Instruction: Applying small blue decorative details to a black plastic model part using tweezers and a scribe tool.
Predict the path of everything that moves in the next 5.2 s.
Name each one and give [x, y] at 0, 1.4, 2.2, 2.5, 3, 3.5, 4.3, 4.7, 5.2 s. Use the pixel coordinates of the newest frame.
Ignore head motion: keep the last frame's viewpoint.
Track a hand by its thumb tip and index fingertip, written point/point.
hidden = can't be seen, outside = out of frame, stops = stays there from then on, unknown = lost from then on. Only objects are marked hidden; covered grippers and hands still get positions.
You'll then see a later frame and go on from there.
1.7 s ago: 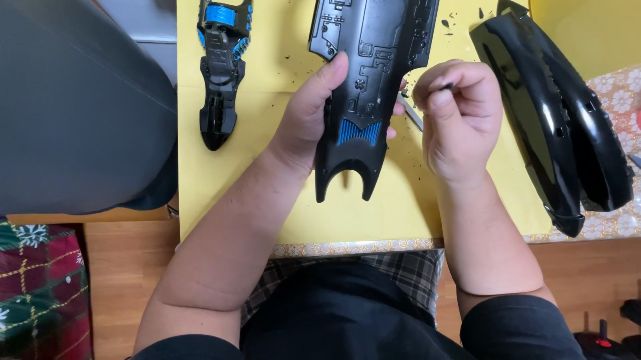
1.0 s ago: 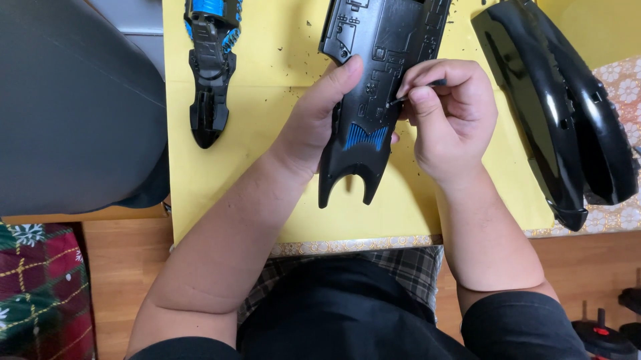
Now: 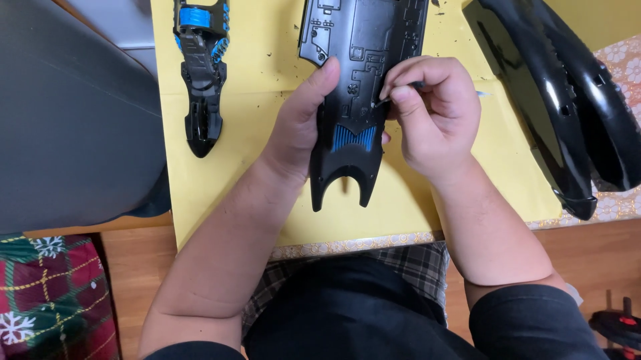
black model hull with blue ribbed vent: [361, 78] [361, 80] [361, 80] [361, 79] [360, 80] [361, 78] [345, 60] [353, 63] [349, 65]
small dark scribe tool: [401, 92] [399, 92] [399, 91] [400, 93] [399, 94] [400, 96] [431, 53] [439, 60] [450, 85]
left hand: [337, 64]/[383, 81] [339, 63]/[385, 81] [338, 63]/[386, 80] [337, 62]/[384, 78] [338, 62]/[385, 79] [338, 60]/[384, 80] [335, 45]/[371, 50] [333, 54]/[378, 56] [317, 65]/[369, 39]
right hand: [399, 84]/[404, 86] [399, 84]/[403, 88] [400, 83]/[406, 88] [397, 86]/[404, 91] [399, 86]/[403, 92] [397, 90]/[404, 92] [405, 54]/[421, 48] [418, 65]/[430, 54] [449, 90]/[444, 77]

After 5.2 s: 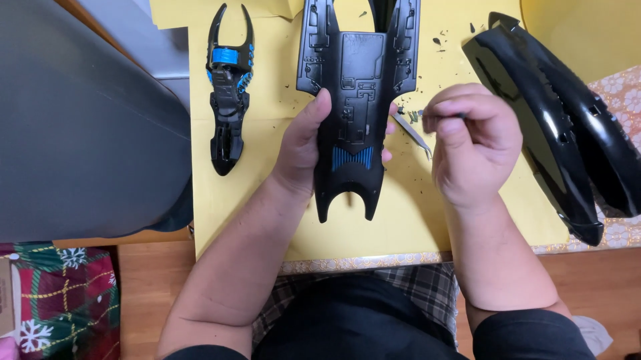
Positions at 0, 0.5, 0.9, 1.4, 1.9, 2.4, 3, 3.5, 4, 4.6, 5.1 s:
black model hull with blue ribbed vent: [357, 98] [353, 95] [364, 102] [356, 117] stops
small dark scribe tool: [446, 116] [388, 124] [394, 125] [374, 140] [372, 143] [373, 139] [371, 141] [372, 140] [371, 144] [374, 141] [379, 139]
left hand: [329, 98]/[374, 77] [329, 100]/[351, 64] [348, 97]/[377, 105] [344, 100]/[380, 131] [344, 102]/[377, 134] [343, 100]/[378, 136] [344, 101]/[379, 136] [343, 99]/[380, 136] [340, 99]/[378, 138] [344, 103]/[381, 138] [342, 99]/[377, 129]
right hand: [445, 120]/[440, 109] [388, 122]/[384, 121] [394, 121]/[396, 119] [381, 130]/[381, 140] [377, 134]/[376, 143] [380, 130]/[379, 139] [377, 134]/[377, 142] [380, 134]/[380, 139] [373, 138]/[374, 143] [377, 135]/[378, 140] [389, 133]/[386, 135]

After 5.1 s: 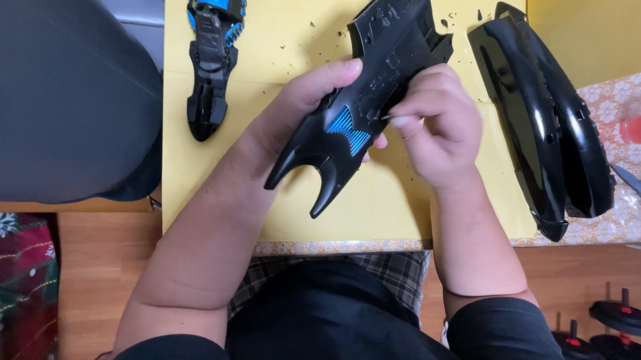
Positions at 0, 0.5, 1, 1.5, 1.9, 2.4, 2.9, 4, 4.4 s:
small dark scribe tool: [389, 117] [409, 81] [411, 76] [410, 73] [412, 71] stops
left hand: [360, 65]/[388, 105] [369, 72]/[391, 57] [369, 77]/[390, 59] [370, 77]/[390, 57] [370, 77]/[389, 60] [369, 75]/[386, 59] [369, 77]/[388, 61] stops
right hand: [402, 111]/[397, 113] [397, 105]/[399, 104] [392, 106]/[404, 98] [386, 112]/[404, 95] [387, 111]/[405, 93] [386, 110]/[405, 91] [388, 109]/[408, 91] [390, 106]/[409, 90] [388, 112]/[406, 92]

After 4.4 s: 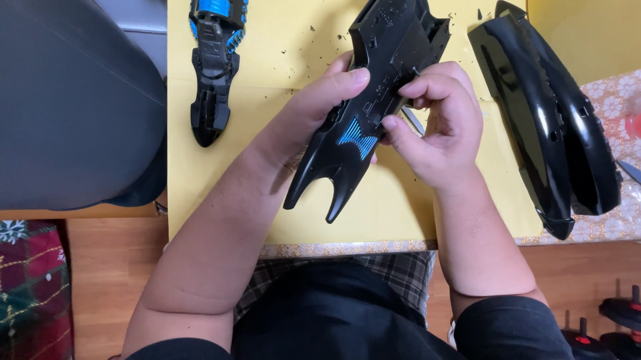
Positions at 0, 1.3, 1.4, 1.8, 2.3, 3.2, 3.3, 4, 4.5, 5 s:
black model hull with blue ribbed vent: [380, 88] [379, 88] [380, 88] [381, 86] [387, 85] [385, 79] [387, 79] [388, 76] [391, 76] [376, 74]
small dark scribe tool: [415, 70] [419, 69] [421, 70] [427, 75] [426, 74] [425, 73] [426, 70] hidden hidden [415, 84]
left hand: [368, 76]/[393, 63] [371, 76]/[393, 69] [368, 76]/[388, 68] [361, 74]/[397, 69] [370, 75]/[412, 80] [339, 98]/[385, 97] [347, 88]/[391, 98] [351, 86]/[396, 72] [365, 93]/[399, 70] [358, 110]/[365, 58]
right hand: [388, 114]/[407, 93] [391, 108]/[411, 89] [394, 108]/[412, 91] [406, 109]/[414, 98] [365, 126]/[403, 85] [386, 113]/[406, 83] [388, 110]/[409, 80] [386, 107]/[408, 77] [408, 102]/[422, 74] [393, 107]/[424, 75]

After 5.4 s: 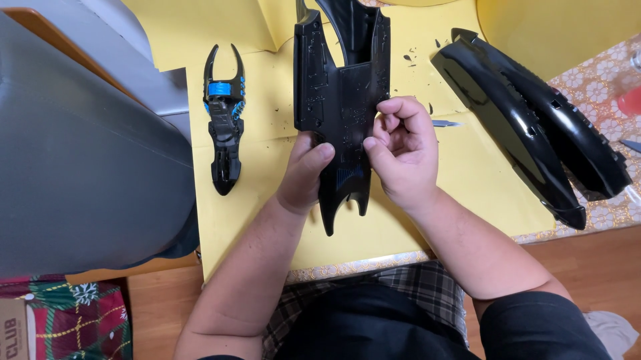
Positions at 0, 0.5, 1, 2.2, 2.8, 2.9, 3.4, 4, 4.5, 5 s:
black model hull with blue ribbed vent: [347, 114] [347, 114] [348, 114] [344, 107] [336, 99] [334, 98] [324, 93] [320, 100] [320, 113] [332, 108]
small dark scribe tool: [379, 115] hidden hidden [379, 116] [369, 133] [376, 131] [380, 145] [405, 133] [424, 124] [369, 145]
left hand: [342, 149]/[339, 100] [345, 148]/[345, 103] [342, 145]/[343, 103] [330, 132]/[340, 91] [326, 133]/[332, 94] [327, 133]/[333, 92] [326, 123]/[327, 87] [301, 125]/[342, 90] [314, 156]/[336, 116] [321, 121]/[345, 98]
right hand: [365, 135]/[382, 106] [365, 136]/[382, 107] [367, 135]/[383, 107] [369, 123]/[378, 102] [370, 133]/[364, 131] [374, 131]/[369, 121] [387, 134]/[375, 138] [370, 174]/[350, 188] [429, 132]/[434, 112] [374, 151]/[370, 149]

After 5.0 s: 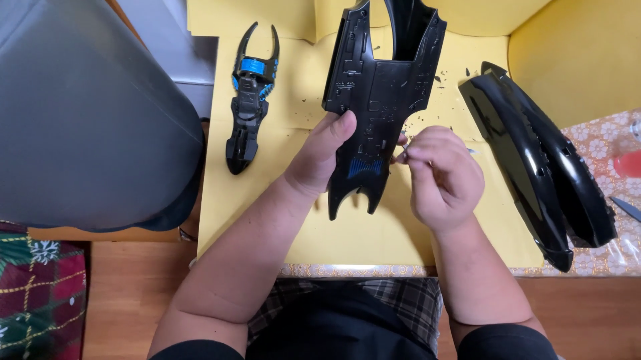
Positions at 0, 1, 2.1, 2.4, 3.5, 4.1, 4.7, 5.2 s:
black model hull with blue ribbed vent: [376, 108] [352, 92] [390, 118] [395, 125] stops
silver curved tweezers: [410, 140] [402, 138] [482, 131] [468, 140] [454, 151] stops
left hand: [364, 118]/[388, 101] [344, 92]/[361, 73] [370, 119]/[404, 110] [375, 126]/[397, 115] [380, 131]/[404, 121] stops
right hand: [410, 158]/[407, 155] [415, 155]/[409, 157] [460, 141]/[460, 130] [438, 148]/[445, 138] [419, 151]/[428, 151] stops

